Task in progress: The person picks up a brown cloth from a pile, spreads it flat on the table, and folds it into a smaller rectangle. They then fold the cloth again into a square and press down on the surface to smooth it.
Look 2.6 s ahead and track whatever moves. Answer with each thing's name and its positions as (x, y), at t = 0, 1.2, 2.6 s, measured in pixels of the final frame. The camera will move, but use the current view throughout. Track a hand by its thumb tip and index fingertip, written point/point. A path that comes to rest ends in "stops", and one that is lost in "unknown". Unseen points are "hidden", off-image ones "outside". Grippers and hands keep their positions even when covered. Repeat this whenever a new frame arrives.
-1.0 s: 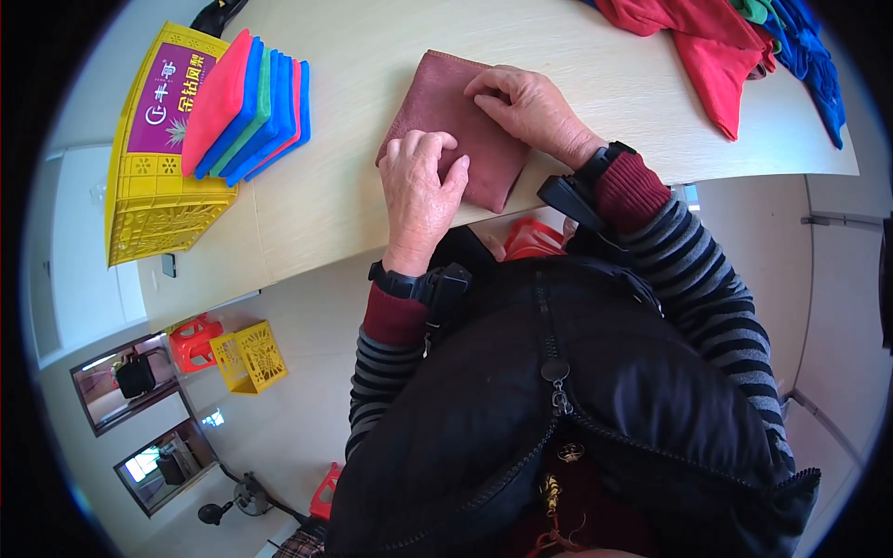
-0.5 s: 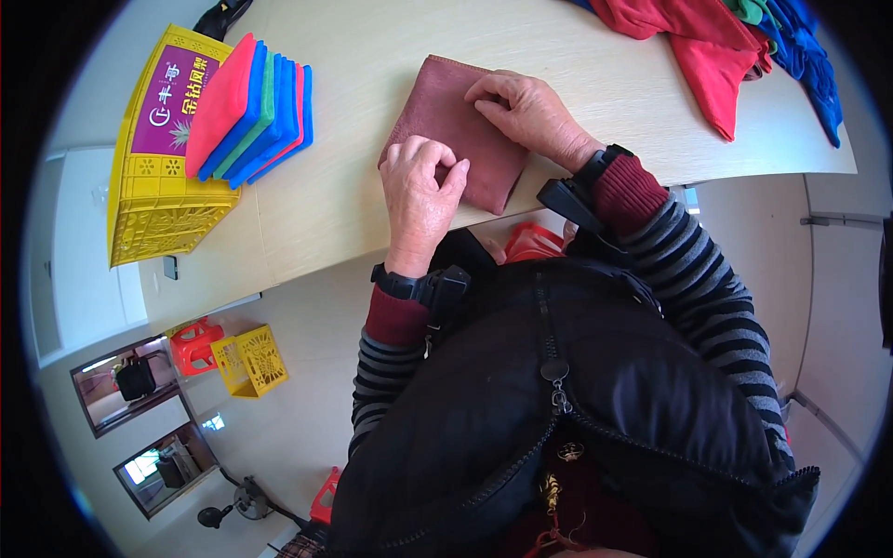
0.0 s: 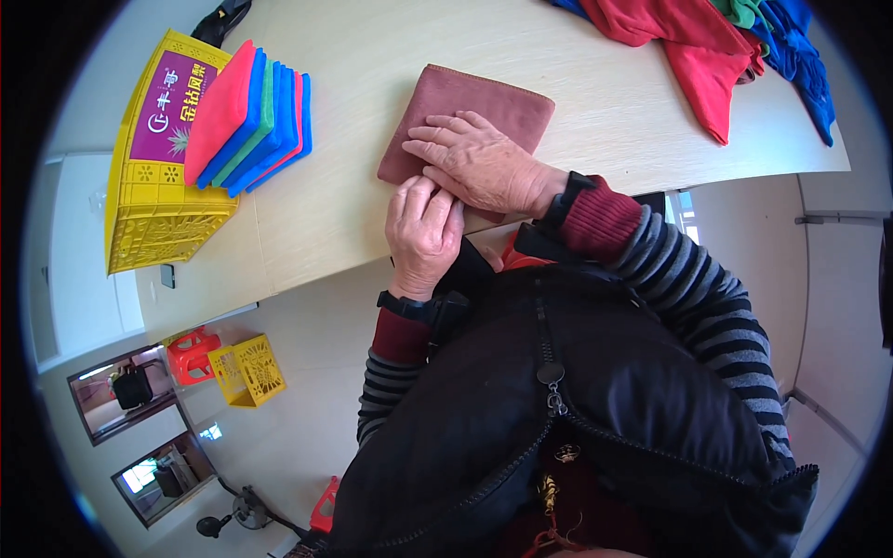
left hand: (455, 199)/(453, 186) (462, 116)/(444, 84) (401, 177)/(381, 153)
right hand: (428, 166)/(412, 141) (482, 117)/(484, 77) (500, 198)/(482, 146)

